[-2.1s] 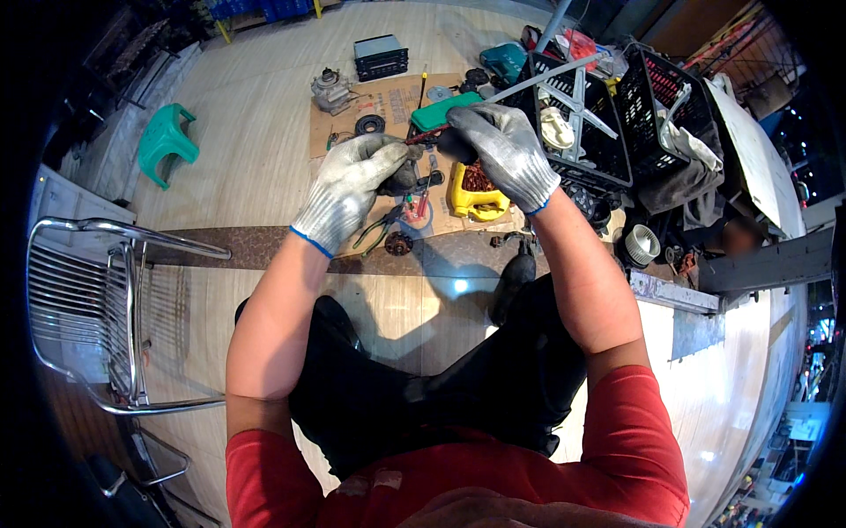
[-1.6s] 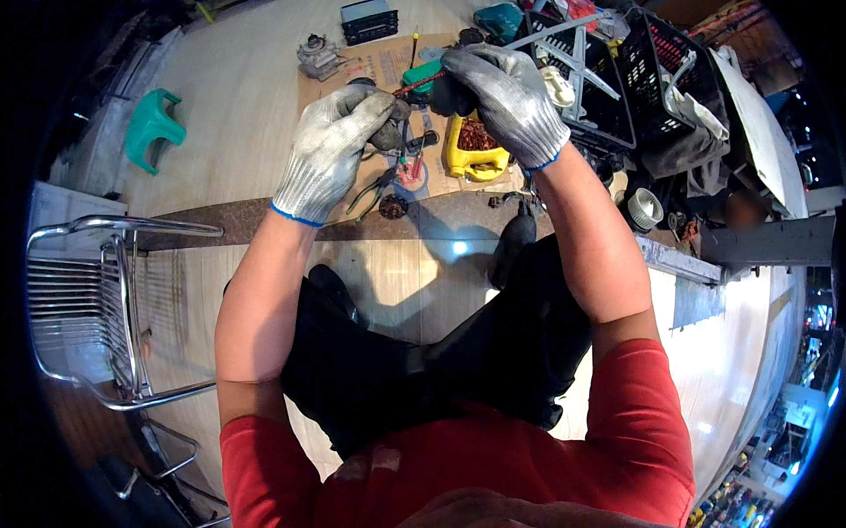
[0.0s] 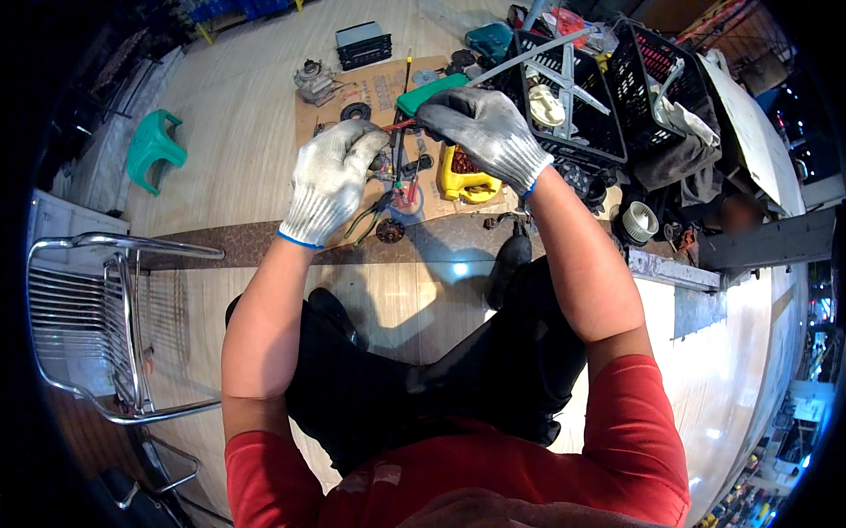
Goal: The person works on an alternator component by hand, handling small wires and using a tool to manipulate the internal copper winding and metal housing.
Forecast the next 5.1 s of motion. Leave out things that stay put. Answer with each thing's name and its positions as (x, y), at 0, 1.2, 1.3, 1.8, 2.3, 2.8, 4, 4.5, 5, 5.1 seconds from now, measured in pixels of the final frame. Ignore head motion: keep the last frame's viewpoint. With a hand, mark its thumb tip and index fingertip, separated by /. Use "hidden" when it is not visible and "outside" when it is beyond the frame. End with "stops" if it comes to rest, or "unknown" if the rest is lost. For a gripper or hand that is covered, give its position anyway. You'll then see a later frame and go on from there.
left hand: (381, 135)/(373, 131) (380, 136)/(373, 130) (374, 130)/(368, 128) (370, 118)/(365, 122) (347, 129)/(332, 125) (356, 147)/(340, 138) (334, 153)/(308, 162) (335, 156)/(312, 165) (338, 177)/(323, 167) (338, 178)/(323, 168)
right hand: (428, 116)/(428, 112) (436, 126)/(444, 107) (430, 122)/(446, 108) (432, 121)/(438, 108) (490, 117)/(506, 120) (496, 164)/(501, 166) (438, 225)/(437, 223) (402, 228)/(402, 219) (391, 233)/(390, 224) (389, 226)/(390, 223)

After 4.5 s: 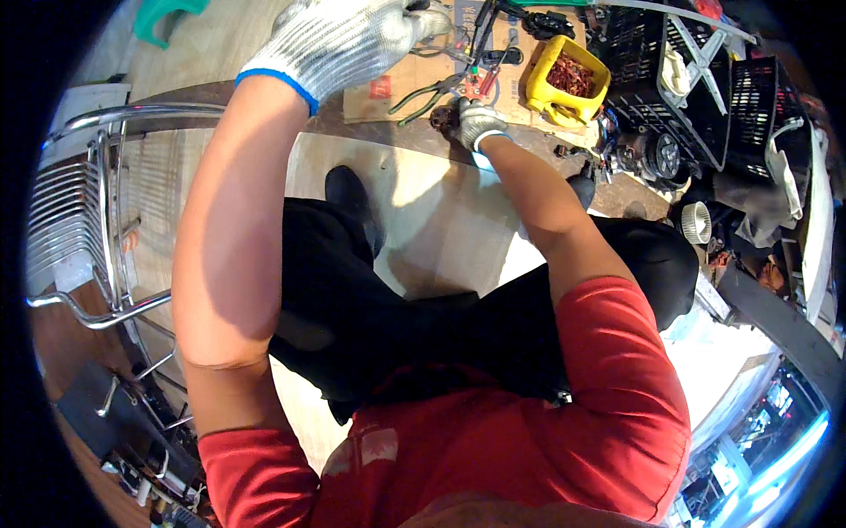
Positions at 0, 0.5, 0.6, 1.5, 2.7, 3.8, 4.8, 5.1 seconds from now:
round motor armature with copper windings: (444, 119) (434, 117) (442, 112) (476, 25) outside outside outside hidden
long thin copper wire strand: hidden hidden hidden hidden hidden (581, 300) (578, 141) hidden
left hand: (445, 15)/(394, 17) (427, 45)/(404, 24) (426, 47)/(403, 26) outside unknown
right hand: (463, 121)/(465, 110) (446, 120)/(447, 109) (446, 113)/(447, 109) (483, 35)/outside (474, 130)/(445, 99) (486, 145)/(483, 116) (588, 205)/(580, 222) (711, 400)/(716, 397)

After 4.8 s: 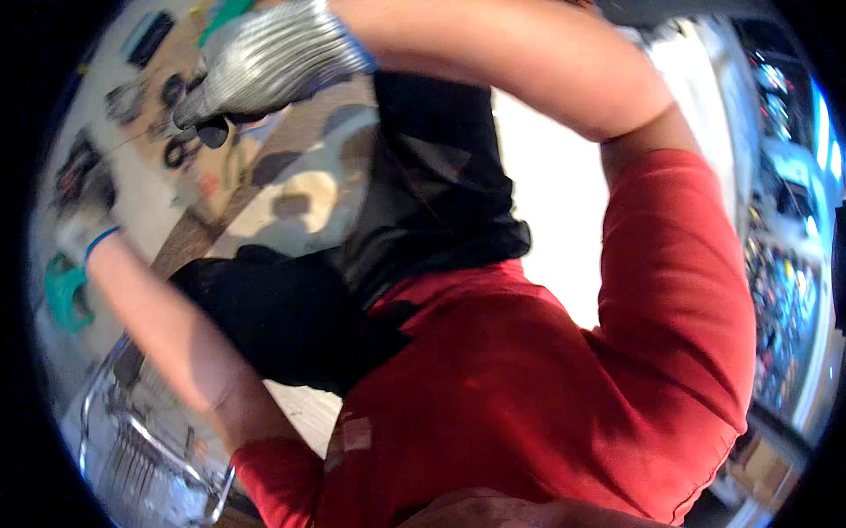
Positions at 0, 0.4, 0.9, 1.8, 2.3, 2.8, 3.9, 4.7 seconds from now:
round motor armature with copper windings: (79, 172) hidden hidden (113, 127) (119, 142) (86, 177) (105, 161) (119, 138)
long thin copper wire strand: (139, 135) hidden hidden hidden hidden hidden (393, 169) (372, 129)
right hand: (193, 124)/(226, 124) (655, 76)/(661, 72) (690, 192)/(695, 194) (256, 24)/outside (146, 127)/(156, 129) (190, 141)/(188, 137) (205, 192)/(201, 188) (151, 131)/(163, 135)

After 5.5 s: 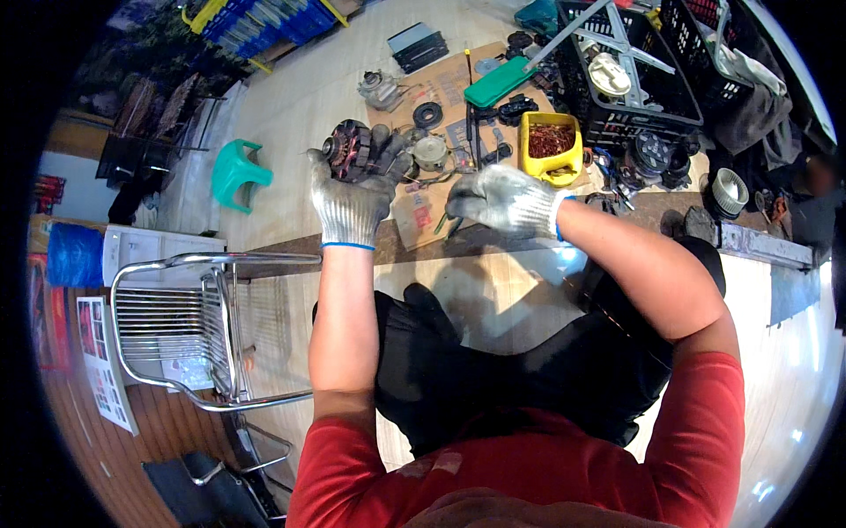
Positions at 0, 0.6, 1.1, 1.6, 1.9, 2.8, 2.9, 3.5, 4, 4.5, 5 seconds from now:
round motor armature with copper windings: (348, 149) (393, 154) (354, 153) (346, 143) (367, 134) (422, 144) (389, 140) (392, 166) stops
long thin copper wire strand: (604, 314) (578, 316) (558, 318) (607, 290) (628, 277) hidden hidden hidden hidden hidden hidden
left hand: (312, 153)/(364, 123) (344, 141)/(396, 129) (308, 160)/(350, 134) (304, 149)/(338, 120) (328, 130)/(364, 107) (379, 126)/(421, 116) (360, 129)/(398, 118) (361, 156)/(379, 148) (359, 161)/(360, 146) (356, 147)/(377, 145) (346, 147)/(389, 139)
right hand: (463, 213)/(455, 208) (426, 199)/(435, 177) (433, 241)/(423, 229) (539, 316)/(531, 306) (716, 366)/(722, 370) (740, 459)/(750, 463) (773, 331)/(786, 315) (415, 189)/(433, 203) (426, 193)/(420, 187) (440, 189)/(436, 182) (420, 209)/(432, 200)

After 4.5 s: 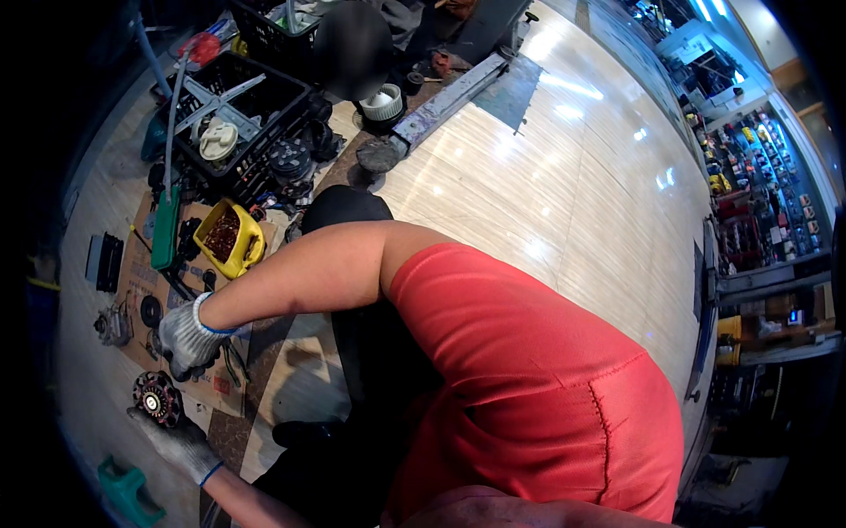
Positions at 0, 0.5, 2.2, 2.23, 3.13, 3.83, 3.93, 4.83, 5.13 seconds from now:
round motor armature with copper windings: (156, 399) (148, 399) (154, 377) (155, 372) (146, 380) (142, 386) (141, 391) (159, 380) (134, 399)
left hand: (129, 409)/(138, 388) (124, 419)/(135, 381) (133, 386)/(145, 360) (134, 381)/(147, 355) (130, 387)/(135, 375) (126, 395)/(129, 379) (129, 401)/(128, 378) (130, 388)/(142, 361) (118, 416)/(125, 383)
right hand: (191, 371)/(186, 368) (195, 400)/(197, 383) (163, 348)/(164, 340) (167, 344)/(164, 337) (183, 372)/(182, 368) (188, 378)/(185, 375) (189, 389)/(187, 384) (186, 329)/(176, 330) (213, 356)/(214, 353)

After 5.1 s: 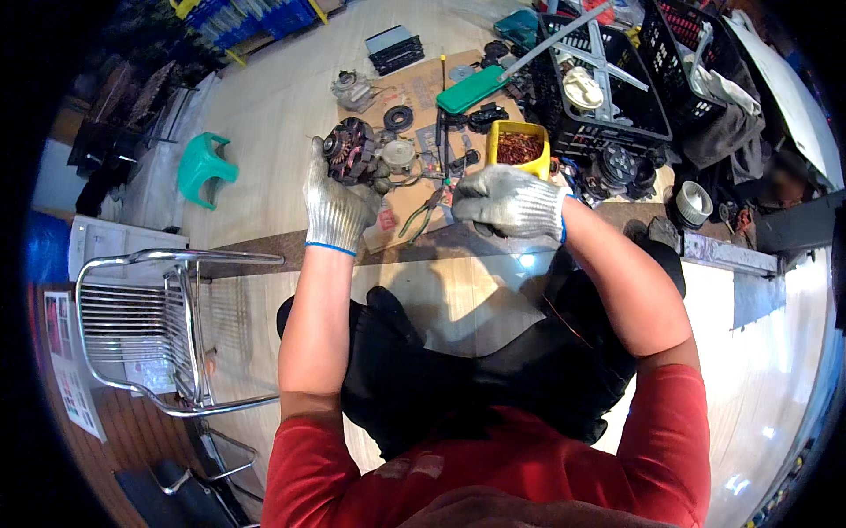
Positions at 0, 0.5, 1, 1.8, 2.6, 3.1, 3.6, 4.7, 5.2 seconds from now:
round motor armature with copper windings: (349, 149) (380, 162) (347, 153) (369, 157) (355, 157) (397, 171) (324, 155) (391, 171) (367, 155)
long thin copper wire strand: (555, 312) (552, 331) (536, 336) hidden (555, 301) (564, 310) hidden (591, 343) (567, 300)
left hand: (315, 138)/(358, 132) (342, 143)/(383, 139) (307, 144)/(346, 136) (336, 134)/(371, 130) (324, 138)/(362, 134) (363, 145)/(396, 146) (291, 152)/(324, 138) (359, 141)/(389, 145) (334, 137)/(373, 133)
right hand: (466, 217)/(464, 213) (427, 201)/(433, 157) (417, 240)/(414, 231) (425, 240)/(437, 200) (463, 229)/(449, 225) (421, 226)/(422, 197) (434, 287)/(437, 289) (469, 190)/(457, 172) (459, 237)/(461, 232)

